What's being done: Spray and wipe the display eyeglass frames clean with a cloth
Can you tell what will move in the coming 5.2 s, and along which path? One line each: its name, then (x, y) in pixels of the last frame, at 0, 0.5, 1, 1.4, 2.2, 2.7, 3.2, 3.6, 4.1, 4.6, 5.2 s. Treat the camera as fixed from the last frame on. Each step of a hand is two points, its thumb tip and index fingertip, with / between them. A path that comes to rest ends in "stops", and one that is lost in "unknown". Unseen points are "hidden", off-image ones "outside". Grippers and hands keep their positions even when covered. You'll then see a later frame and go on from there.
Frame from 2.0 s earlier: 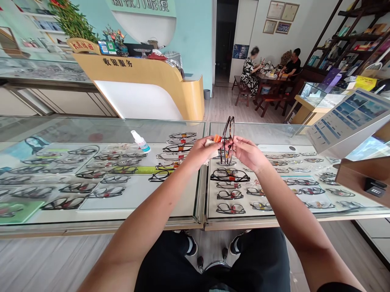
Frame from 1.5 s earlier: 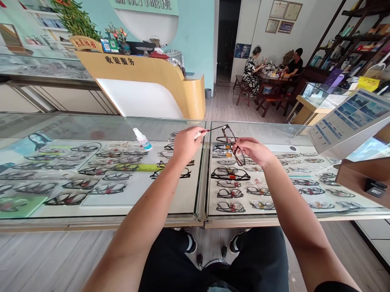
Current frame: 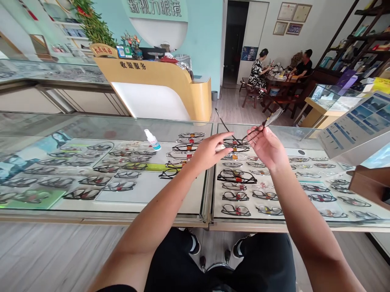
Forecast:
dark-framed eyeglasses: (262, 127) (268, 125) (268, 125) (273, 125) (262, 128) (242, 137) (231, 144) (236, 140) (240, 137) (244, 134) (244, 135)
small white spray bottle: (153, 141) (153, 141) (153, 141) (163, 137) (192, 126) (205, 140) (216, 142) (219, 144) (229, 146) (165, 123) (156, 135)
beige cleaning cloth: (220, 148) (205, 150) (188, 151) stops
left hand: (230, 148)/(231, 135) (207, 145)/(206, 139) (184, 136)/(184, 135) (160, 134)/(140, 124) (197, 122)/(195, 125) (196, 115)/(208, 145) (220, 134)/(219, 146) (222, 135)/(220, 148) (231, 145)/(223, 156) (172, 126)/(170, 123) (168, 141)/(160, 134)
right hand: (262, 126)/(259, 130) (269, 123)/(266, 129) (271, 123)/(267, 128) (279, 121)/(274, 127) (266, 128)/(261, 131) (245, 139)/(243, 141) (232, 147)/(231, 148) (238, 142)/(236, 144) (243, 137)/(240, 139) (247, 135)/(244, 137) (246, 135)/(244, 138)

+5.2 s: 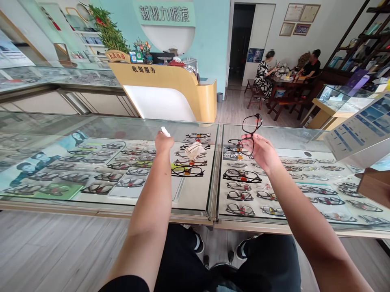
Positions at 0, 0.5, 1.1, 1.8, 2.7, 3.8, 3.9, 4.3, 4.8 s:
dark-framed eyeglasses: (249, 135) (250, 135) (250, 135) (248, 136) (237, 143) stops
beige cleaning cloth: (194, 150) (194, 150) (198, 148) (213, 138) (228, 136) (233, 130) stops
left hand: (176, 141)/(169, 134) (199, 140)/(198, 139) (196, 149)/(195, 149) (208, 127)/(204, 131) (223, 132)/(215, 136) (231, 140)/(226, 144) stops
right hand: (252, 135)/(249, 138) (252, 135)/(251, 137) (252, 135)/(250, 137) (251, 136)/(248, 140) (239, 144)/(238, 146) (236, 145)/(234, 148) (236, 145)/(234, 149) (237, 144)/(235, 150) (236, 146)/(231, 152)

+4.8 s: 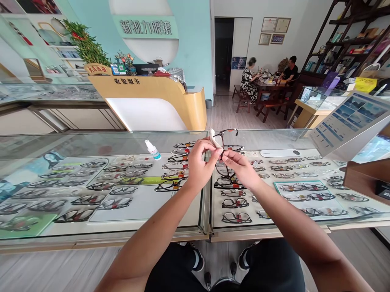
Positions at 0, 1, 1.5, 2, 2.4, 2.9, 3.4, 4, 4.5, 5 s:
dark-framed eyeglasses: (222, 151) (220, 156) (218, 158) (222, 157) (223, 157) (219, 159) (223, 157) stops
beige cleaning cloth: (215, 141) (213, 151) (211, 153) (214, 152) (215, 150) (212, 154) stops
left hand: (220, 149)/(215, 153) (224, 154)/(220, 147) (222, 149)/(216, 149) (213, 142)/(215, 149) (220, 156)/(217, 145) (225, 149)/(214, 152) (214, 149)/(215, 151) (225, 161)/(216, 151) (215, 143)/(212, 154) (216, 157)/(217, 151)

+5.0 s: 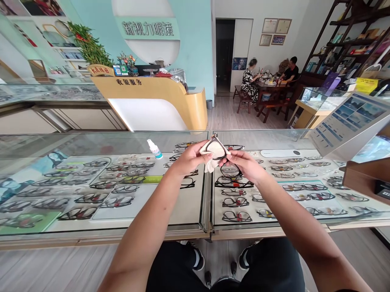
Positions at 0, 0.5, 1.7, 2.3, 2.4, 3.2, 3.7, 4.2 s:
dark-framed eyeglasses: (223, 157) (221, 157) (231, 146) (226, 150) (226, 150) (227, 149) (233, 145) (234, 144)
beige cleaning cloth: (213, 153) (214, 154) (228, 161) (227, 166) (227, 167) (226, 165) (229, 163) (230, 162)
left hand: (216, 156)/(218, 150) (226, 154)/(218, 150) (229, 155)/(233, 152) (233, 158)/(233, 157) (234, 160)/(233, 158) (239, 171)/(233, 159) (238, 165)/(236, 156) (237, 163)/(236, 154)
right hand: (226, 156)/(222, 161) (223, 157)/(219, 164) (235, 144)/(231, 149) (229, 150)/(230, 156) (228, 149)/(230, 156) (231, 147)/(230, 153) (236, 142)/(232, 147) (238, 141)/(234, 147)

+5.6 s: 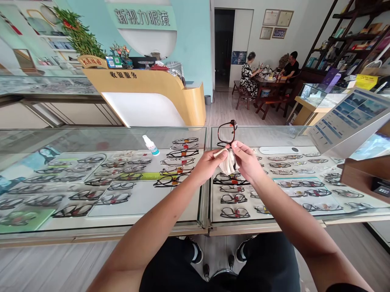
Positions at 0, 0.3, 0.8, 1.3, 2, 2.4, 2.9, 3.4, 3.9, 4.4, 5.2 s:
dark-framed eyeglasses: (229, 145) (227, 146) (229, 145) (228, 144) (242, 136) (241, 135) (233, 141) (226, 146) (233, 141) (238, 138) (230, 143)
beige cleaning cloth: (227, 161) (226, 163) (227, 162) (227, 164) (222, 153) (221, 150) (226, 156) (226, 163) (228, 159) (228, 158) (228, 162)
left hand: (229, 151)/(229, 158) (232, 155)/(230, 155) (238, 169)/(233, 156) (238, 159)/(231, 154) (222, 144)/(225, 145) (221, 145)/(223, 141) (229, 150)/(230, 147) (237, 161)/(232, 156) (234, 159)/(234, 152) (237, 159)/(234, 153) (237, 155)/(233, 155)
right hand: (232, 143)/(231, 150) (229, 145)/(229, 152) (232, 142)/(230, 147) (232, 143)/(231, 149) (247, 134)/(245, 139) (246, 134)/(245, 139) (237, 139)/(234, 145) (231, 145)/(229, 151) (238, 138)/(234, 144) (243, 135)/(239, 141) (234, 142)/(231, 148)

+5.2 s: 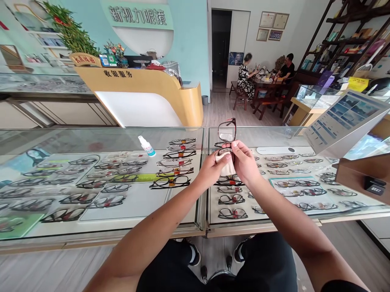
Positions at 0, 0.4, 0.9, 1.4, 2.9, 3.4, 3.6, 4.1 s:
dark-framed eyeglasses: (228, 144) (235, 138) (222, 146) (226, 147) (228, 84) stops
beige cleaning cloth: (226, 163) (203, 149) (205, 151) (205, 152) (178, 103) (179, 102) (180, 102) (183, 104)
left hand: (235, 156)/(231, 155) (209, 138)/(208, 138) (223, 157)/(213, 133) (224, 158)/(215, 133) (215, 106)/(186, 64) (215, 105)/(186, 61) (214, 104)/(185, 59) (215, 107)/(185, 63)
right hand: (231, 143)/(229, 148) (239, 137)/(241, 143) (230, 150)/(230, 156) (232, 150)/(232, 157) (247, 104)/(265, 60) (246, 104)/(264, 61) (246, 103)/(263, 61) (249, 104)/(264, 58)

